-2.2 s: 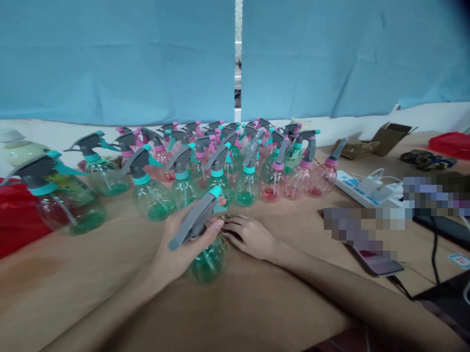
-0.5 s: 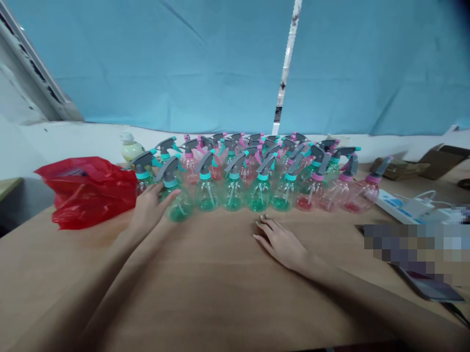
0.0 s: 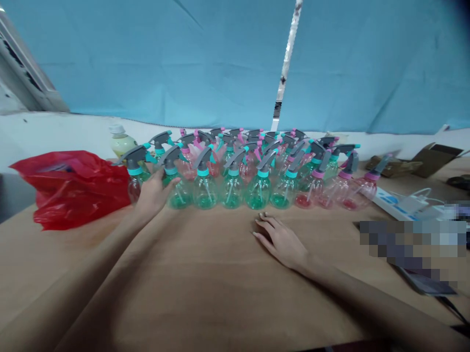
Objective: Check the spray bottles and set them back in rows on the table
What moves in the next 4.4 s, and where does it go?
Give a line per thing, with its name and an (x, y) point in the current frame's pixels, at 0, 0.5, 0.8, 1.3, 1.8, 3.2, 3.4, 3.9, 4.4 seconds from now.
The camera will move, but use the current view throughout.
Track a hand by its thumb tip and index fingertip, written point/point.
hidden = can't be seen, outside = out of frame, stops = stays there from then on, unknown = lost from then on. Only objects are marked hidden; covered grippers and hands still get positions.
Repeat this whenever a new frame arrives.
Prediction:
green spray bottle with grey trigger: (205, 184) (205, 184) (205, 184) (205, 184) (205, 184) (233, 224) (280, 225) (289, 222) (273, 219)
left hand: (180, 177)/(172, 174) (170, 189)/(156, 175) (223, 234)/(224, 222) (314, 272)/(308, 239) (296, 267)/(299, 240) (250, 224)/(229, 211) (299, 234)/(277, 216) (321, 203)/(315, 186) (287, 200)/(293, 190)
right hand: (258, 234)/(256, 223) (258, 234)/(255, 223) (259, 236)/(255, 226) (273, 246)/(262, 239) (267, 248)/(258, 232) (270, 263)/(265, 220) (283, 261)/(283, 211) (284, 243)/(288, 205) (281, 236)/(274, 212)

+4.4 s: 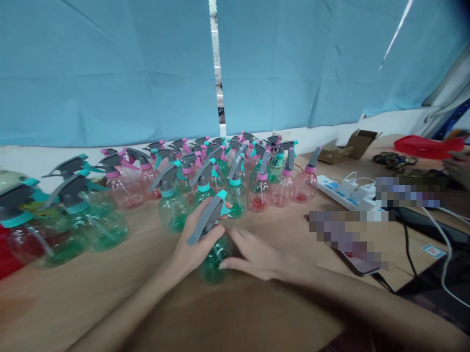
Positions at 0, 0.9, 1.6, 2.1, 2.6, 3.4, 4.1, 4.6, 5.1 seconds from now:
left hand: (220, 223)/(227, 209) (221, 225)/(227, 214) (222, 225)/(231, 213) (219, 226)/(222, 222) unknown
right hand: (219, 267)/(217, 235) (237, 244)/(230, 231) stops

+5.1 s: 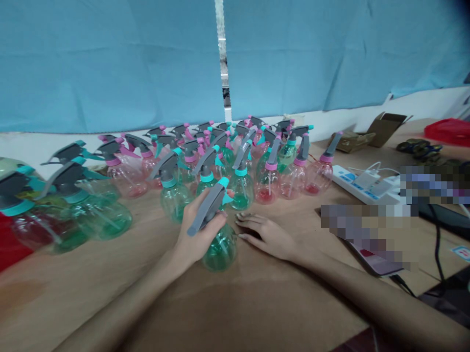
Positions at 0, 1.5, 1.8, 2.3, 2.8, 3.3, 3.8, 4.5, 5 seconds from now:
left hand: (225, 212)/(231, 195) (222, 215)/(226, 212) (221, 214)/(225, 215) (223, 215)/(230, 193) (221, 214)/(231, 202) (221, 214)/(230, 204) (223, 213)/(230, 198) (223, 215)/(229, 201) (222, 212)/(228, 207)

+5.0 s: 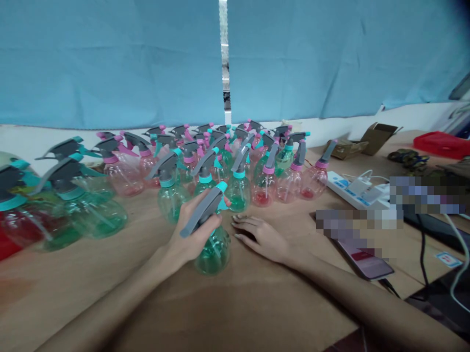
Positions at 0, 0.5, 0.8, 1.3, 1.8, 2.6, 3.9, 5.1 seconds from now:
green spray bottle with grey trigger: (211, 236) (211, 236) (212, 235) (212, 234) (185, 243) (134, 213) (139, 199) (139, 199)
green spray bottle with grey trigger: (173, 192) (173, 192) (173, 192) (173, 192) (173, 192) (179, 199) (178, 236) (193, 254)
left hand: (219, 213)/(226, 208) (221, 212)/(227, 203) (227, 213)/(230, 202) (228, 228)/(220, 192) (190, 248)/(188, 220) (133, 214)/(127, 204) (135, 273)/(131, 238) (199, 232)/(214, 212)
right hand: (238, 237)/(229, 227) (238, 237)/(229, 227) (238, 237)/(230, 227) (238, 237)/(230, 227) (230, 240)/(224, 234) (154, 212)/(180, 184) (151, 263)/(182, 229) (228, 281)/(221, 243)

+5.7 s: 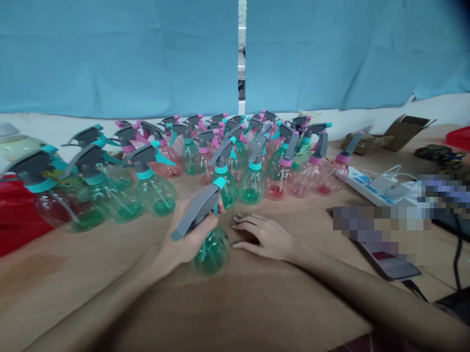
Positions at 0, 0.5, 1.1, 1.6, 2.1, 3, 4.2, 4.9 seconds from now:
left hand: (215, 214)/(221, 214) (218, 211)/(229, 193) (219, 211)/(229, 194) (217, 214)/(228, 198) (217, 216)/(223, 212) (218, 216)/(228, 196) (217, 215)/(223, 210) (217, 215)/(229, 199)
right hand: (238, 249)/(233, 231) (238, 239)/(240, 222) (241, 242)/(238, 221) stops

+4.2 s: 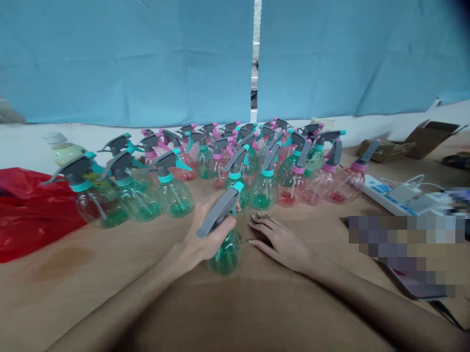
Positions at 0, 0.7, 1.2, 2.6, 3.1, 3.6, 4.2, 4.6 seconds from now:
left hand: (232, 217)/(237, 212) (232, 217)/(243, 202) (232, 216)/(242, 202) (231, 215)/(238, 213) (231, 211)/(238, 198) (230, 214)/(240, 194) (234, 214)/(243, 202) (231, 216)/(237, 210)

